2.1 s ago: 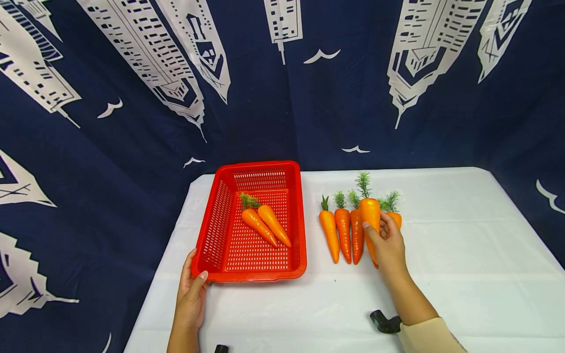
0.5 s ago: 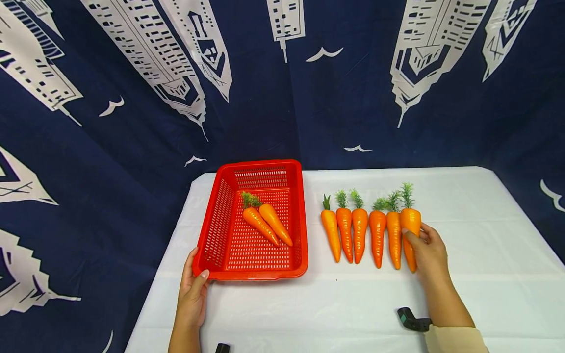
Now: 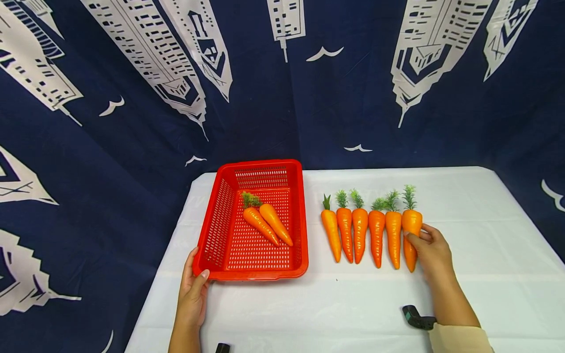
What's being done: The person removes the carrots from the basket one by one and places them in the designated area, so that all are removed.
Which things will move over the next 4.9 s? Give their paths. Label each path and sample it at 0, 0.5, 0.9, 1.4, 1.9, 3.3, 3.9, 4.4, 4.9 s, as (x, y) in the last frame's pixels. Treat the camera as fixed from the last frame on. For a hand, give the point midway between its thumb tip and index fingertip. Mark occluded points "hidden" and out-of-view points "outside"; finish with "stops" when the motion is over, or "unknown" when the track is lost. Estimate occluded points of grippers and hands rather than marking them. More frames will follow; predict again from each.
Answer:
right hand: (420, 228) (421, 230) (422, 230) (427, 230) (427, 231) (425, 225) (416, 220) (398, 218) (381, 216)

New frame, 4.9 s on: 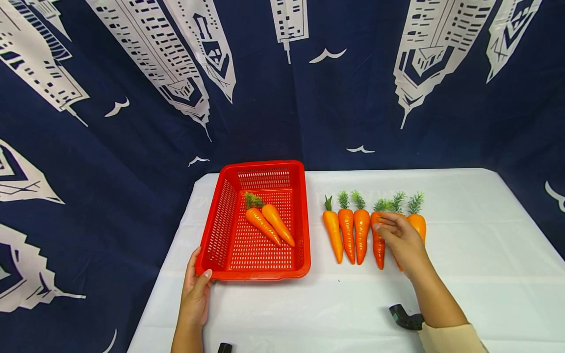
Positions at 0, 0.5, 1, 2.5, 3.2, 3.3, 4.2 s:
right hand: (383, 217) (368, 218) (356, 219) (312, 225) (293, 229) (292, 229) (277, 223)

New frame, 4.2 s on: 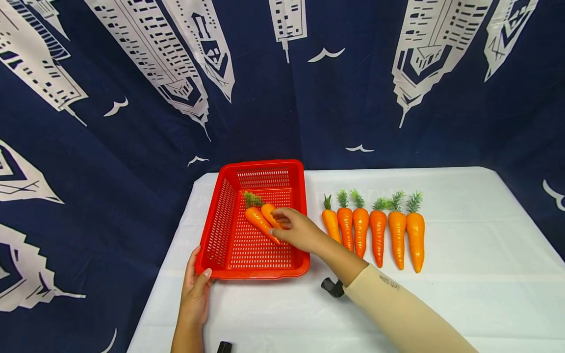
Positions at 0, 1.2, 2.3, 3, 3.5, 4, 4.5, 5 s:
orange toy carrot with green top: (274, 219) (273, 218) (271, 217) (269, 234) (265, 242) (264, 245) (268, 247) (271, 248)
darker orange toy carrot: (260, 224) (260, 224) (260, 224) (247, 239) (242, 243) stops
right hand: (276, 222) (268, 214) (267, 211) (261, 224) (258, 231) (258, 233) (258, 237) (260, 239)

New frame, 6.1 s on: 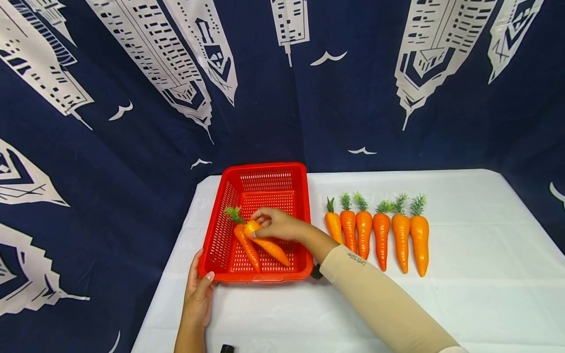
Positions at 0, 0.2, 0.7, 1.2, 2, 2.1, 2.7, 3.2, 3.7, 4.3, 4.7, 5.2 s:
orange toy carrot with green top: (265, 242) (265, 236) (264, 229) (268, 217) (283, 206) (285, 206) (304, 209) (322, 212) (341, 216) (364, 224) (383, 228) (406, 231)
right hand: (257, 229) (257, 223) (259, 213) (268, 198) (289, 186) (291, 186) (311, 188) (328, 191) (348, 195) (371, 202) (389, 206) (414, 209)

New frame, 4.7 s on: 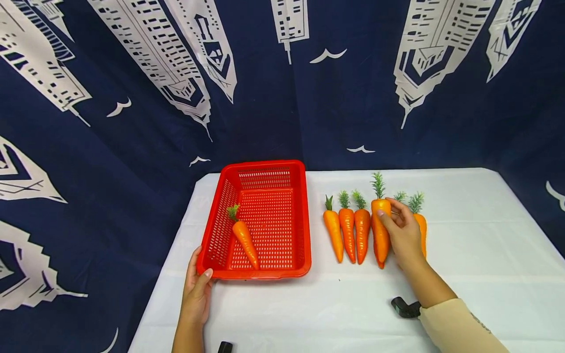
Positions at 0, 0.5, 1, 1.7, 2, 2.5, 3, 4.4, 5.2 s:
orange toy carrot with green top: (381, 226) (404, 229) (426, 232) (434, 238) stops
right hand: (388, 204) (413, 207) (434, 211) (443, 218) (445, 221) (444, 222) (444, 223) (442, 211) (422, 211)

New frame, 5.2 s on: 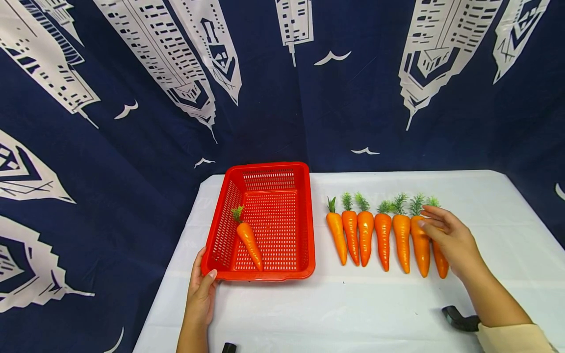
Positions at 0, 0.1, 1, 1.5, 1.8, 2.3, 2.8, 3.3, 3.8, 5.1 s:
right hand: (427, 214) (424, 213) (394, 218) (376, 228) (367, 233) (348, 234) (332, 236) (312, 242) (294, 243) (267, 240)

